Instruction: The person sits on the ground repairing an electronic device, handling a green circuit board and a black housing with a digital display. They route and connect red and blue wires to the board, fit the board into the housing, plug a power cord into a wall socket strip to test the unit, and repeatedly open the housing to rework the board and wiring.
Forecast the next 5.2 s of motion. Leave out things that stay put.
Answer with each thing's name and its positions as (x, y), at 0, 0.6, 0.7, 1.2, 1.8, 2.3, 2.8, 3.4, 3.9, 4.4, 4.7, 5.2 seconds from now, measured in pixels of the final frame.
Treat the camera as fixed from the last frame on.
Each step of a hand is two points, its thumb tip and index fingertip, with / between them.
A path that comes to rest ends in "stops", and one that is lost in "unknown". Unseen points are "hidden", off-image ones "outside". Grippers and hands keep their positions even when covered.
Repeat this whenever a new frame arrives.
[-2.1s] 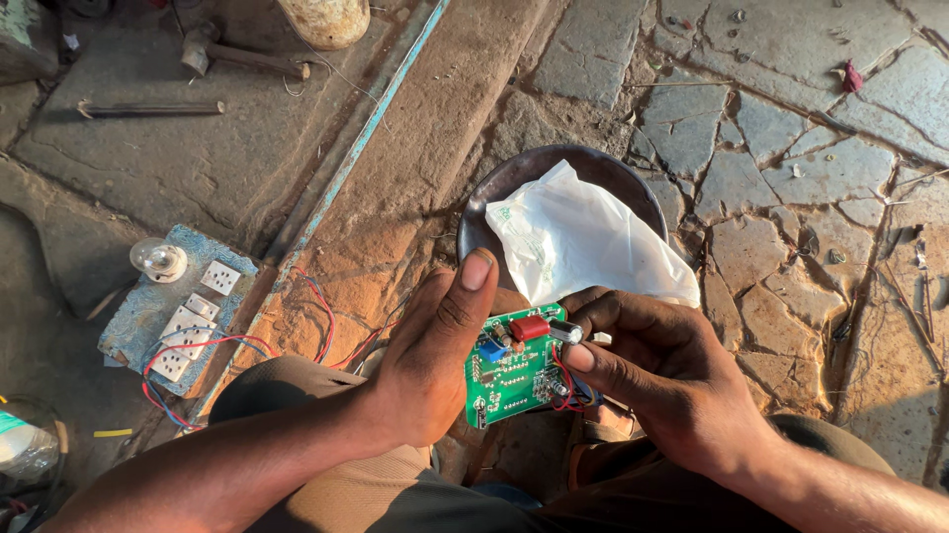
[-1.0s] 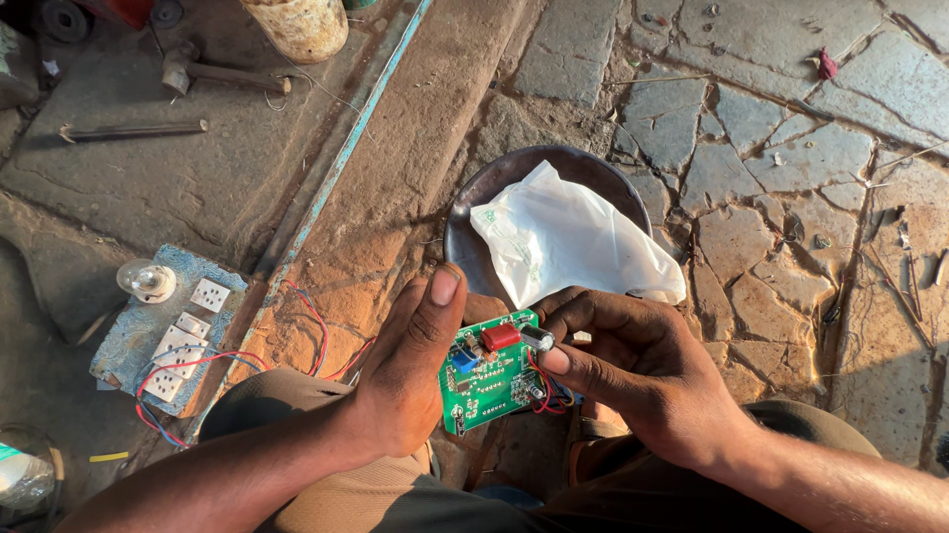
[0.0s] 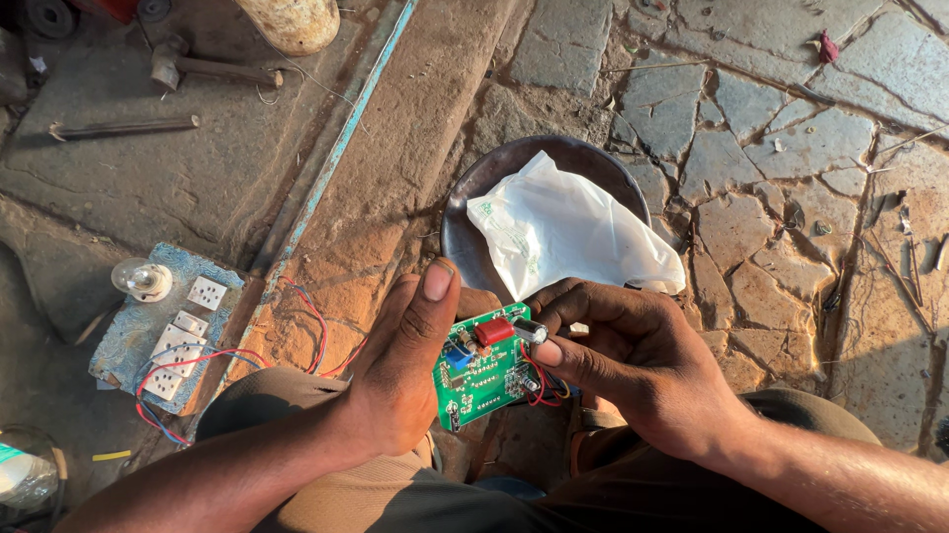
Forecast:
green circuit board: (483, 367) (478, 357) (477, 353) (466, 317) (479, 352) (504, 385) (515, 389) (509, 397) (508, 398) (504, 397) (507, 398) (475, 382)
black plastic housing plate: hidden hidden (565, 314) (544, 331) (532, 384) hidden hidden hidden hidden hidden hidden hidden
left hand: (434, 278)/(478, 321) (428, 262)/(487, 321) (415, 254)/(486, 305) (392, 235)/(481, 271) (420, 281)/(486, 293) (475, 340)/(523, 372) (500, 380)/(497, 388) (484, 396)/(507, 396) (485, 396)/(499, 402) (483, 404)/(495, 401) (489, 395)/(490, 401) (404, 300)/(498, 339)
right hand: (544, 351)/(536, 355) (551, 338)/(539, 339) (560, 333)/(535, 310) (553, 389)/(530, 291) (566, 398)/(573, 325) (563, 417)/(545, 368) (585, 405)/(548, 384) (570, 439)/(542, 394) (565, 437)/(543, 392) (547, 467)/(540, 392) (543, 454)/(538, 387) (528, 419)/(567, 357)

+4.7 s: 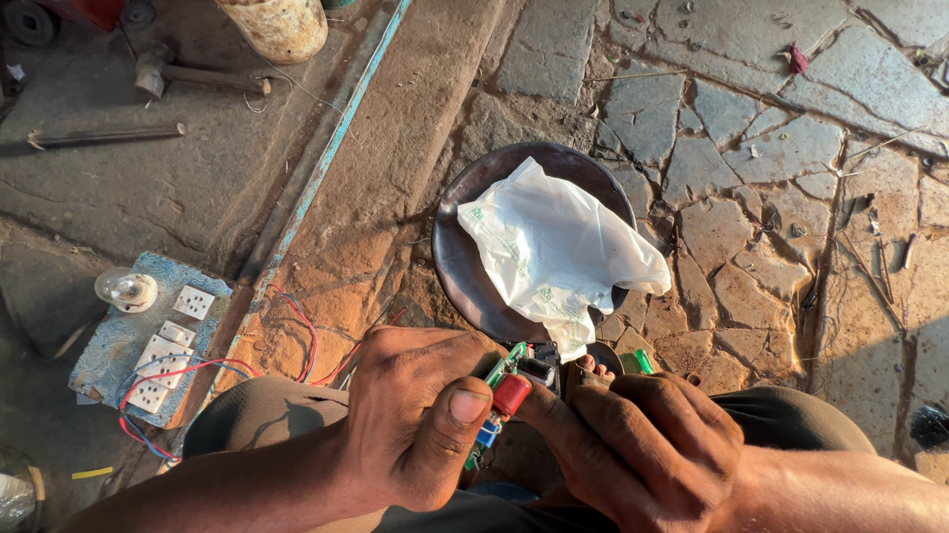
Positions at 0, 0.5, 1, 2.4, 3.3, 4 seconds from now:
green circuit board: (501, 398) (469, 383) (476, 406) (480, 424) (486, 369) (493, 341)
black plastic housing plate: hidden hidden hidden hidden (519, 421) (522, 391)
left hand: (486, 394)/(485, 401) (401, 304)/(491, 341) (405, 312)/(503, 370) (421, 353)/(473, 364) (429, 276)/(521, 330) (444, 262)/(507, 310)
right hand: (536, 452)/(530, 387) (520, 418)/(559, 358) (518, 438)/(547, 381) (525, 449)/(553, 401) (527, 397)/(546, 351) (522, 369)/(543, 329)

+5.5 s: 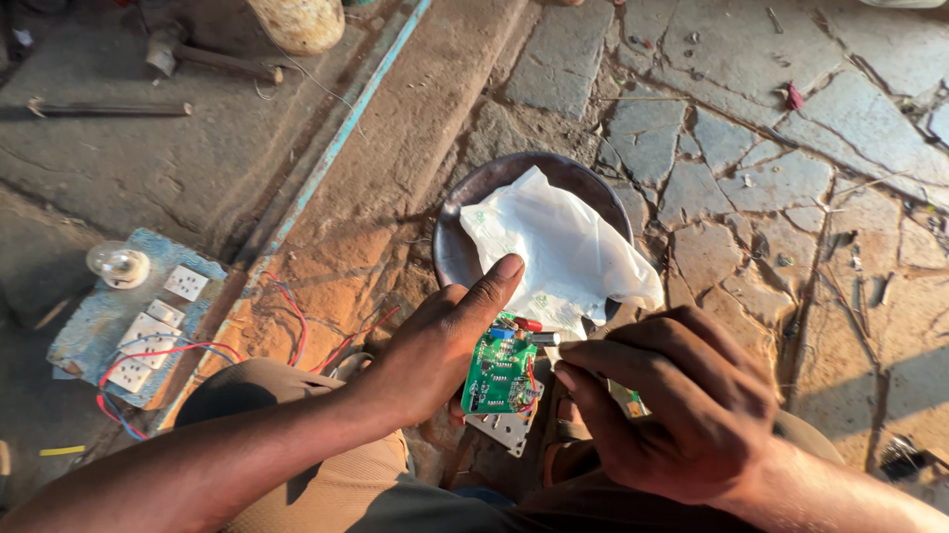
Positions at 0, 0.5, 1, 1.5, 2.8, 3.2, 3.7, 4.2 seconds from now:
green circuit board: (501, 369) (521, 395) (523, 396) (520, 390) (517, 383) (505, 361) (509, 374) (509, 371)
black plastic housing plate: (506, 423) (531, 435) (528, 439) (524, 434) (529, 429) (531, 432) (549, 451) (565, 379)
left hand: (496, 323)/(518, 257) (511, 356)/(546, 281) (512, 354)/(549, 280) (516, 345)/(550, 276) (503, 346)/(538, 254) (463, 253)/(519, 364) (442, 266)/(527, 379) (452, 265)/(542, 270)
right hand: (568, 362)/(580, 345) (563, 383)/(563, 364) (566, 385)/(558, 364) (563, 387)/(550, 362) (570, 388)/(567, 365) (545, 446)/(557, 309) (552, 438)/(553, 338) (542, 421)/(559, 311)

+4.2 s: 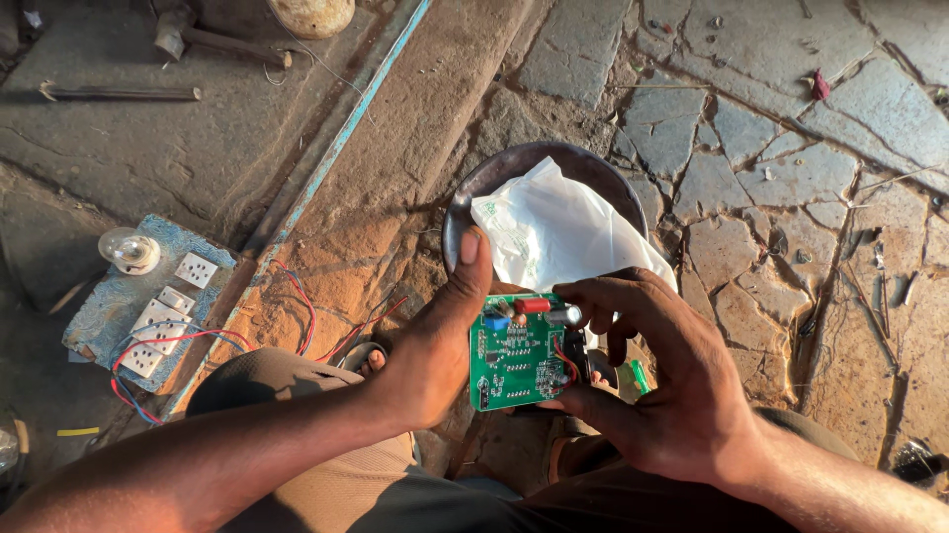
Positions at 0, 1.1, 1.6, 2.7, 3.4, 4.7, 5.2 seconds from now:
green circuit board: (519, 351) (529, 359) (512, 340) (522, 333) (528, 330) (482, 253) (446, 219)
black plastic housing plate: (574, 360) hidden hidden hidden hidden (521, 302) (551, 255)
left hand: (464, 245)/(553, 252) (502, 347)/(496, 343) (465, 269)/(522, 284) (469, 256)/(541, 294) (493, 307)/(525, 278) (416, 202)/(487, 222) (364, 187)/(453, 174)
right hand: (550, 400)/(571, 293) (560, 360)/(593, 305) (537, 374)/(567, 273) (541, 382)/(556, 277) (544, 375)/(568, 276) (532, 354)/(537, 238) (560, 313)/(573, 194)

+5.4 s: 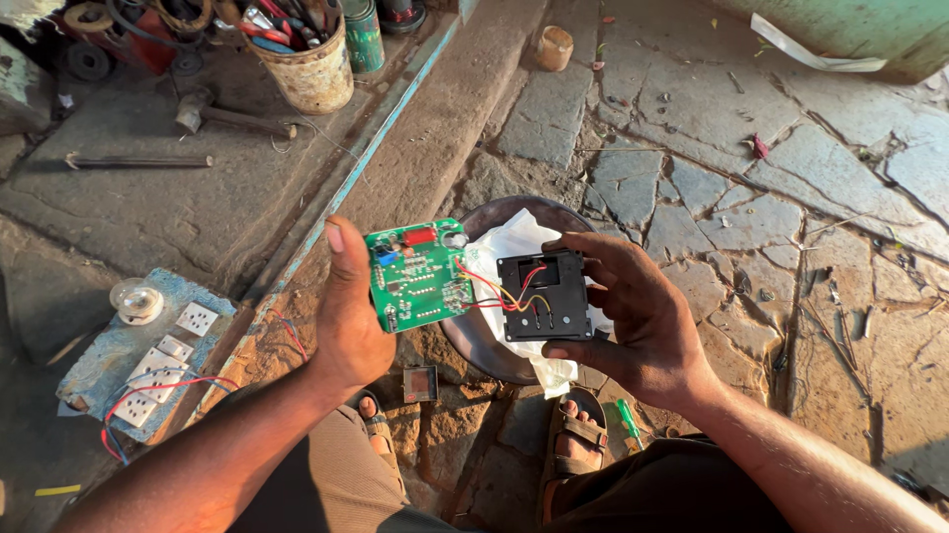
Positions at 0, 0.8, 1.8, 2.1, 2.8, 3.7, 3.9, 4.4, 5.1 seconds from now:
green circuit board: (418, 275) (406, 270) (405, 302) (405, 303) (433, 293) (438, 287) (436, 285) (440, 277) (450, 284)
black plastic housing plate: (544, 296) (546, 322) (535, 346) (529, 350) (550, 321) (564, 332) (574, 324) (588, 308) (568, 328)
left hand: (332, 242)/(431, 240) (311, 223)/(413, 218) (304, 261)/(401, 251) (323, 274)/(405, 263) (352, 261)/(442, 252) (363, 259)/(446, 249) (363, 261)/(436, 247) (397, 251)/(438, 265) (422, 224)/(417, 288)
right hand: (553, 358)/(566, 241) (565, 388)/(580, 268) (552, 411)/(575, 294) (548, 408)/(575, 305) (560, 376)/(590, 287) (600, 359)/(556, 268) (628, 325)/(560, 272) (653, 268)/(547, 284) (595, 330)/(565, 322)

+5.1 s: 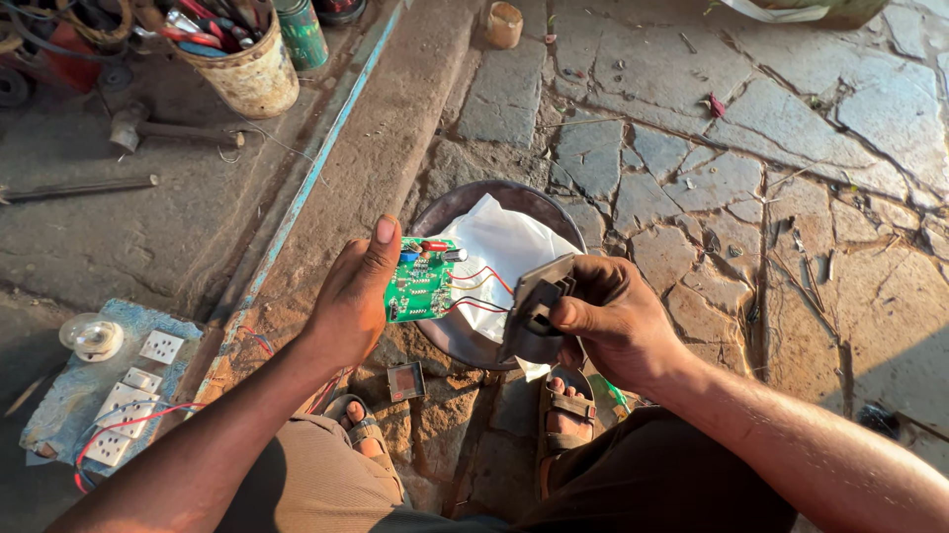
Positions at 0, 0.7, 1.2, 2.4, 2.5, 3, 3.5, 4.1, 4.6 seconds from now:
green circuit board: (420, 280) (409, 254) (415, 246) (427, 234) (429, 233) (435, 238) (432, 245) (434, 252) (437, 239)
black plastic housing plate: (540, 311) (506, 293) (533, 249) (556, 252) (560, 253) (570, 257) (563, 259) (561, 263) (567, 252)
left hand: (383, 222)/(387, 287) (360, 201)/(415, 252) (350, 205)/(424, 240) (364, 181)/(448, 243) (366, 177)/(448, 248) (375, 180)/(442, 263) (371, 186)/(434, 266) (371, 192)/(440, 274) (371, 186)/(452, 253)
right hand: (564, 310)/(537, 305) (541, 288)/(532, 304) (565, 241)/(556, 262) (594, 243)/(578, 258) (598, 244)/(588, 266) (610, 249)/(605, 272) (598, 249)/(595, 278) (597, 254)/(585, 275) (611, 237)/(606, 270)

